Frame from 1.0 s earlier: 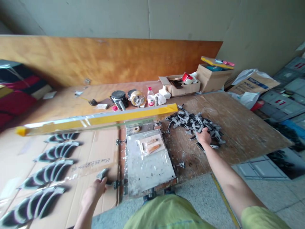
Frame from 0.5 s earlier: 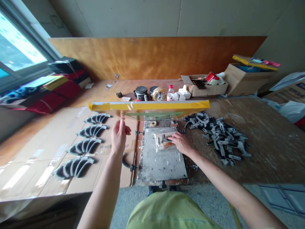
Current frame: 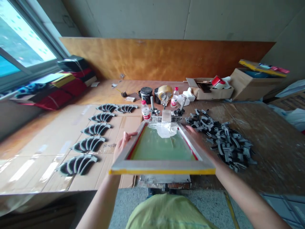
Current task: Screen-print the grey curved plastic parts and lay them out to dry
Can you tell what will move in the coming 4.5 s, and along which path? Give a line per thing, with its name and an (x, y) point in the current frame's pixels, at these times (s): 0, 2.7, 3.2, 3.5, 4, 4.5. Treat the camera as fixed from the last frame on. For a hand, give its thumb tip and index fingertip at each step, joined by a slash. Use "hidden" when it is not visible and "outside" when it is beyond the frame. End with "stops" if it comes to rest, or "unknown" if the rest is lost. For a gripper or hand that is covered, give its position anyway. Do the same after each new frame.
hinged screen-printing frame: (162, 145) (138, 112) (138, 112) (160, 132) (162, 155) hidden
small squeegee: (166, 117) (166, 117) (166, 117) (166, 117) (167, 124) (166, 141)
grey curved plastic part: hidden (220, 142) (168, 141) hidden hidden hidden

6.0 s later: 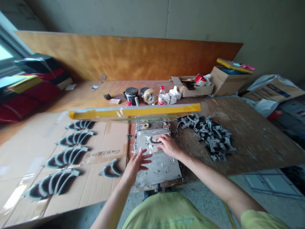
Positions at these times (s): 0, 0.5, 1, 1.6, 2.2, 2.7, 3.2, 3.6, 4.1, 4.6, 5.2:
hinged screen-printing frame: (138, 114) (138, 114) (138, 114) (151, 150) (152, 156) (152, 157) (150, 148) (127, 114) (127, 114) (127, 114) (141, 112)
small squeegee: hidden hidden hidden (156, 117) (156, 136) (155, 145) (154, 116) stops
grey curved plastic part: (154, 141) (95, 187) (104, 177) (102, 177) stops
grey curved plastic part: hidden hidden (178, 135) hidden hidden hidden hidden (158, 140) (91, 196) (101, 183) hidden
grey curved plastic part: hidden hidden hidden hidden hidden hidden hidden hidden hidden (201, 137) (158, 141)
left hand: (140, 146)/(145, 147) (99, 181)/(104, 182) (107, 158)/(108, 165) (113, 142)/(123, 143) (130, 157)/(128, 151) (130, 156)/(128, 152) (114, 141)/(124, 140) (132, 137)/(137, 140) (91, 191)/(97, 189) (99, 173)/(98, 184) (109, 118)/(117, 123)
right hand: (158, 147)/(157, 146) (198, 142)/(194, 142) (181, 138)/(180, 136) (171, 132)/(167, 129) (160, 136)/(157, 138) (161, 142)/(156, 144) (164, 116)/(163, 109) (161, 144)/(161, 142) (197, 146)/(197, 145) (203, 146)/(199, 144) (165, 142)/(161, 142)

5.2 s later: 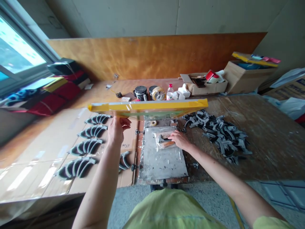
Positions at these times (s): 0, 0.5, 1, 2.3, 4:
hinged screen-printing frame: (149, 109) (154, 133) (159, 153) (153, 123) (155, 111)
small squeegee: (161, 113) (161, 113) (163, 123) (158, 110) (158, 110)
grey curved plastic part: (165, 138) hidden hidden (167, 139) (104, 173)
left hand: (120, 113)/(126, 119) (121, 126)/(129, 128) (138, 148)/(136, 144) (121, 119)/(128, 123) (113, 169)/(108, 175)
right hand: (171, 140)/(167, 140) (169, 138)/(169, 138) (164, 128)/(162, 125) (176, 125)/(176, 124) (206, 136)/(205, 134)

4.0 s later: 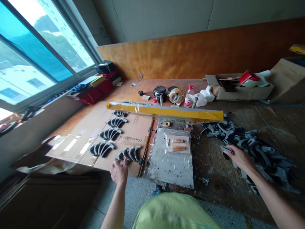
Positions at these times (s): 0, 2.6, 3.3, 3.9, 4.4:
hinged screen-printing frame: (164, 113) (164, 113) (162, 151) (165, 155) (164, 155)
small squeegee: (168, 113) (168, 113) (168, 113) (168, 129) (166, 144)
grey curved plastic part: (118, 159) hidden (128, 115) stops
grey curved plastic part: (227, 151) (172, 142) hidden hidden hidden
left hand: (125, 158)/(121, 161) (142, 128)/(142, 128) (133, 134)/(141, 135) (146, 151)/(147, 147) (146, 151)/(148, 148)
right hand: (225, 150)/(226, 148) (174, 145)/(170, 144) unknown

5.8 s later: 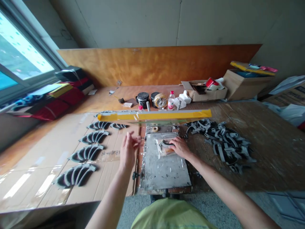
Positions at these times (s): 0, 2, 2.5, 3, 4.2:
hinged screen-printing frame: (156, 118) (156, 118) (156, 118) (160, 152) (161, 160)
small squeegee: hidden hidden hidden (163, 121) (168, 145)
grey curved plastic part: (168, 142) (128, 168) (125, 167) stops
left hand: (131, 134)/(136, 133) (128, 170)/(127, 170) (117, 135)/(123, 136) (123, 143)/(132, 146) (139, 160)/(139, 157)
right hand: (169, 148)/(169, 146) (170, 149)/(166, 143) (163, 153)/(159, 143) (180, 133)/(180, 133) (170, 146)/(165, 147)

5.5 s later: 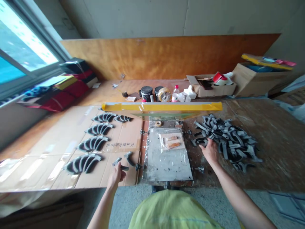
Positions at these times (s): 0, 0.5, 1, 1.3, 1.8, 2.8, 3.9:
hinged screen-printing frame: (162, 109) (162, 109) (163, 143) (164, 153) (164, 152) (164, 122) (156, 109)
small squeegee: hidden hidden (167, 115) (166, 122) (170, 142) (165, 112) hidden
grey curved plastic part: (202, 141) (171, 141) hidden hidden hidden (170, 140) (119, 166)
left hand: (122, 161)/(127, 172) (125, 137)/(128, 140) (128, 137)/(135, 136) (141, 154)/(138, 148) (142, 154)/(141, 150) (127, 121)/(135, 122) (120, 165)/(119, 173)
right hand: (200, 144)/(205, 139) (175, 143)/(170, 141) unknown

